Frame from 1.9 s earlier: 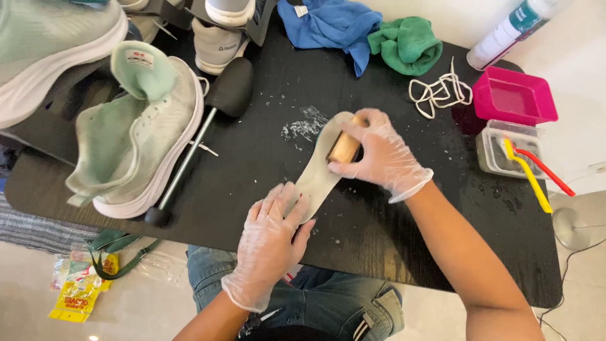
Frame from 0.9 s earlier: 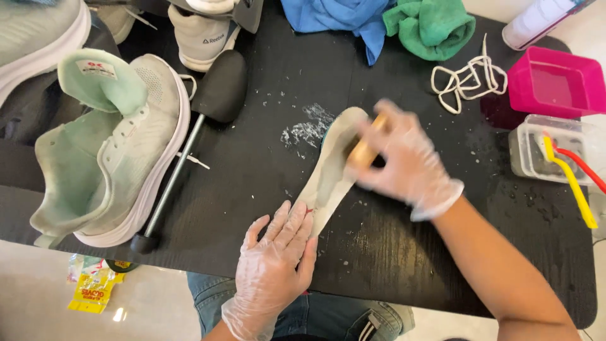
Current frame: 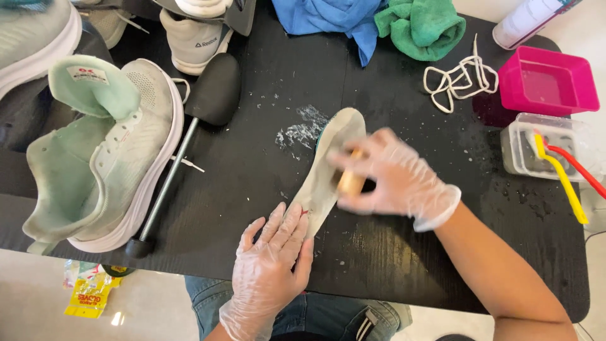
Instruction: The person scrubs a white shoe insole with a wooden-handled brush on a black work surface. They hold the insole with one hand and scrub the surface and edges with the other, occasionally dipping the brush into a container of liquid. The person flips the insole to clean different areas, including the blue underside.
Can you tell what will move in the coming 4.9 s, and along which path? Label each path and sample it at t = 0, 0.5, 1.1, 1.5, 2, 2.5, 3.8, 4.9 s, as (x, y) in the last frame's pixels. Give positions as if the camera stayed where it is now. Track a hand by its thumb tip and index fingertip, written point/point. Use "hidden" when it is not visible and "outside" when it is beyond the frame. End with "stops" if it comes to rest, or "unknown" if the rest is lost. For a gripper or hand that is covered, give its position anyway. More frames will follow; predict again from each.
white shoe insole: (325, 175) (326, 175) (317, 172) (318, 177) (330, 167) (339, 153) (332, 164) (338, 161)
wooden scrub brush: (353, 172) (358, 178) (334, 173) (364, 145) (364, 160) (364, 153) (348, 150) (367, 148)
left hand: (309, 238)/(307, 216) (308, 239)/(309, 216) (312, 241)/(307, 217) (305, 218)/(275, 176) (317, 163)/(315, 164) (327, 171)/(321, 136) (332, 193)/(318, 158) (334, 194)/(320, 146)
right hand: (337, 201)/(329, 160) (347, 209)/(332, 162) (315, 212)/(306, 155) (350, 181)/(358, 109) (343, 194)/(357, 132) (338, 179)/(358, 122) (324, 174)/(333, 126) (343, 171)/(347, 129)

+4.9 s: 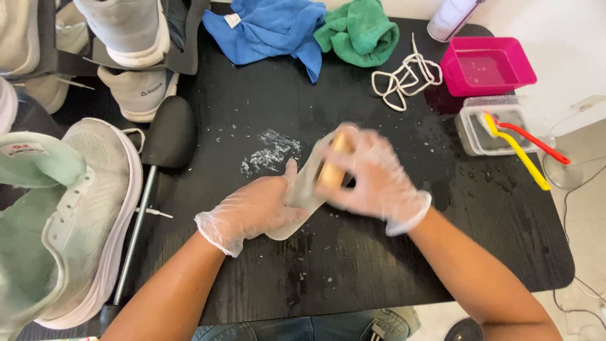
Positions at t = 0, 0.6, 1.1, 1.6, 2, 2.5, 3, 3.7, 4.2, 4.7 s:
wooden scrub brush: (334, 163) (334, 171) (351, 149) (364, 135) (359, 141) (365, 140) (358, 157) (355, 165) (322, 190) (314, 193)
right hand: (316, 190)/(312, 148) (317, 203)/(309, 162) (333, 171)/(334, 134) (339, 156)/(348, 121) (337, 162)/(343, 125) (344, 166)/(350, 126) (341, 189)/(341, 153) (340, 194)/(330, 149) (303, 218)/(298, 160) (294, 223)/(296, 180)

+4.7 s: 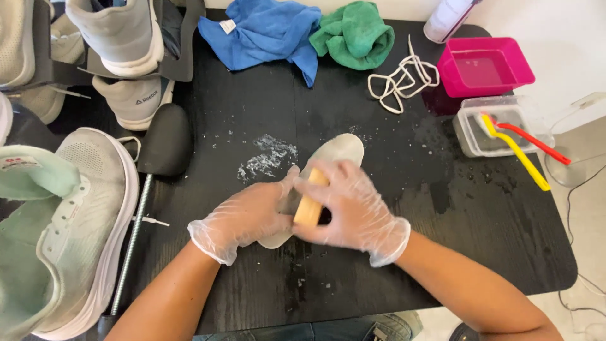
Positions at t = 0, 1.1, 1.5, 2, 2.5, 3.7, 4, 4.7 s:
white shoe insole: (303, 188) (313, 188) (313, 189) (311, 189) (322, 181) (327, 181) (336, 164) (329, 181)
wooden scrub brush: (312, 198) (358, 144) (358, 145) (362, 147) (349, 159) (358, 143) (308, 205) (362, 143)
left hand: (301, 224)/(292, 173) (304, 221)/(293, 169) (300, 222)/(292, 170) (276, 210)/(287, 180) (297, 210)/(299, 194) (297, 207)/(303, 187) (293, 205)/(301, 193) (294, 205)/(300, 184)
right hand: (292, 229)/(293, 186) (334, 162)/(348, 131) (334, 164)/(347, 130) (345, 174)/(350, 131) (331, 179)/(346, 136) (344, 162)/(357, 129) (299, 242)/(297, 203) (346, 163)/(362, 132)

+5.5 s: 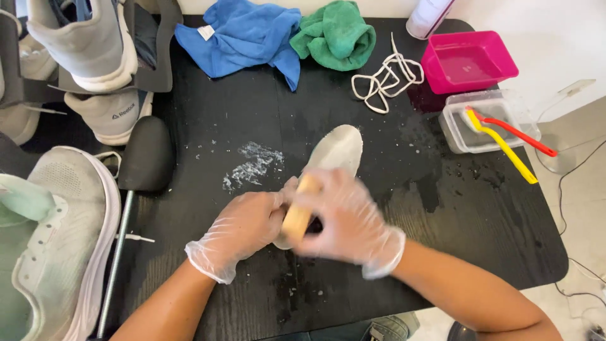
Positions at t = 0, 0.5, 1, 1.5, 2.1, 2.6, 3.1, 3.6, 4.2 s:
white shoe insole: (329, 164) (325, 163) (308, 183) (310, 183) (303, 205) (283, 206) (283, 209) (282, 213) (282, 214)
wooden scrub brush: (300, 208) (302, 207) (314, 193) (324, 185) (325, 167) (335, 161) (318, 170) (319, 189) (308, 206)
left hand: (281, 212)/(287, 203) (282, 210)/(291, 194) (279, 210)/(288, 189) (281, 211)/(292, 188) (296, 199)/(281, 186) (265, 196)/(263, 201) (273, 188)/(269, 157) (271, 191)/(269, 159) (270, 193)/(271, 161)
right hand: (287, 239)/(290, 204) (292, 238)/(287, 196) (297, 217)/(307, 186) (308, 212)/(316, 178) (317, 203)/(313, 156) (328, 195)/(332, 145) (309, 199)/(306, 151) (321, 227)/(302, 177) (312, 247)/(297, 197)

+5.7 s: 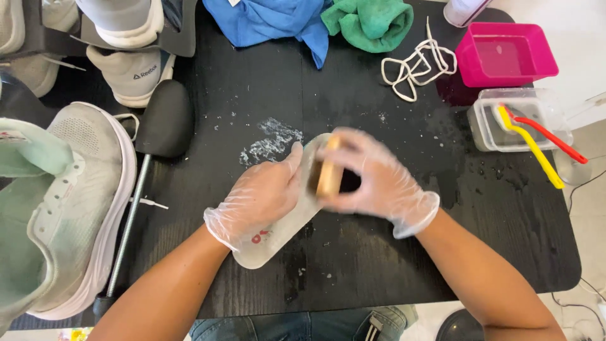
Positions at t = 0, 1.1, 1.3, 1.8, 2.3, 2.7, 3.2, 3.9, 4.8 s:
white shoe insole: (296, 206) (301, 207) (298, 211) (299, 208) (306, 181) (308, 165) (303, 171) (310, 174) (310, 175)
wooden scrub brush: (329, 169) (330, 162) (318, 193) (324, 175) (331, 165) (361, 129) (319, 178) (339, 153) (335, 150)
left hand: (296, 177)/(297, 146) (296, 181)/(297, 154) (295, 179)/(297, 152) (295, 176)/(295, 151) (303, 185)/(287, 132) (291, 187)/(307, 161) (289, 178)/(297, 155) (298, 179)/(306, 158) (295, 182)/(304, 160)
right hand: (316, 205)/(314, 151) (318, 196)/(325, 136) (314, 238)/(309, 173) (302, 215)/(306, 152) (324, 197)/(331, 139) (342, 164)/(372, 98) (305, 214)/(312, 151) (319, 176)/(338, 125) (316, 182)/(330, 131)

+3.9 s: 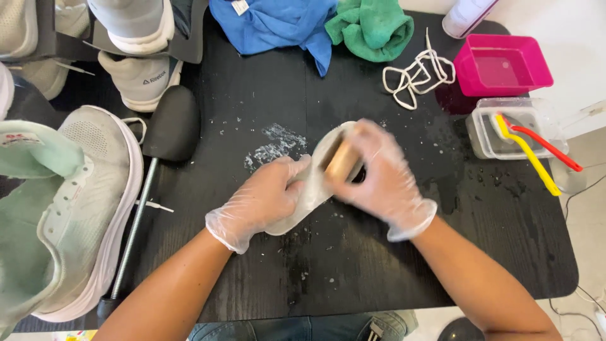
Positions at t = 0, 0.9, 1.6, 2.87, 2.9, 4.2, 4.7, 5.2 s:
white shoe insole: (313, 179) (314, 180) (311, 180) (293, 157) (290, 153) (313, 170) (304, 184) (308, 182)
wooden scrub brush: (342, 159) (339, 157) (329, 167) (365, 147) (363, 149) (492, 123) (333, 179) (344, 157)
left hand: (302, 184)/(309, 163) (299, 187)/(307, 166) (299, 185)/(306, 167) (262, 136)/(282, 119) (256, 125)/(277, 115) (303, 154)/(329, 174) (308, 153)/(317, 175) (310, 154)/(319, 166)
right hand: (322, 182)/(341, 132) (320, 187)/(334, 138) (312, 200)/(324, 155) (375, 149)/(358, 130) (373, 149)/(357, 133) (509, 166)/(491, 83) (314, 210)/(330, 150) (321, 175)/(345, 134)

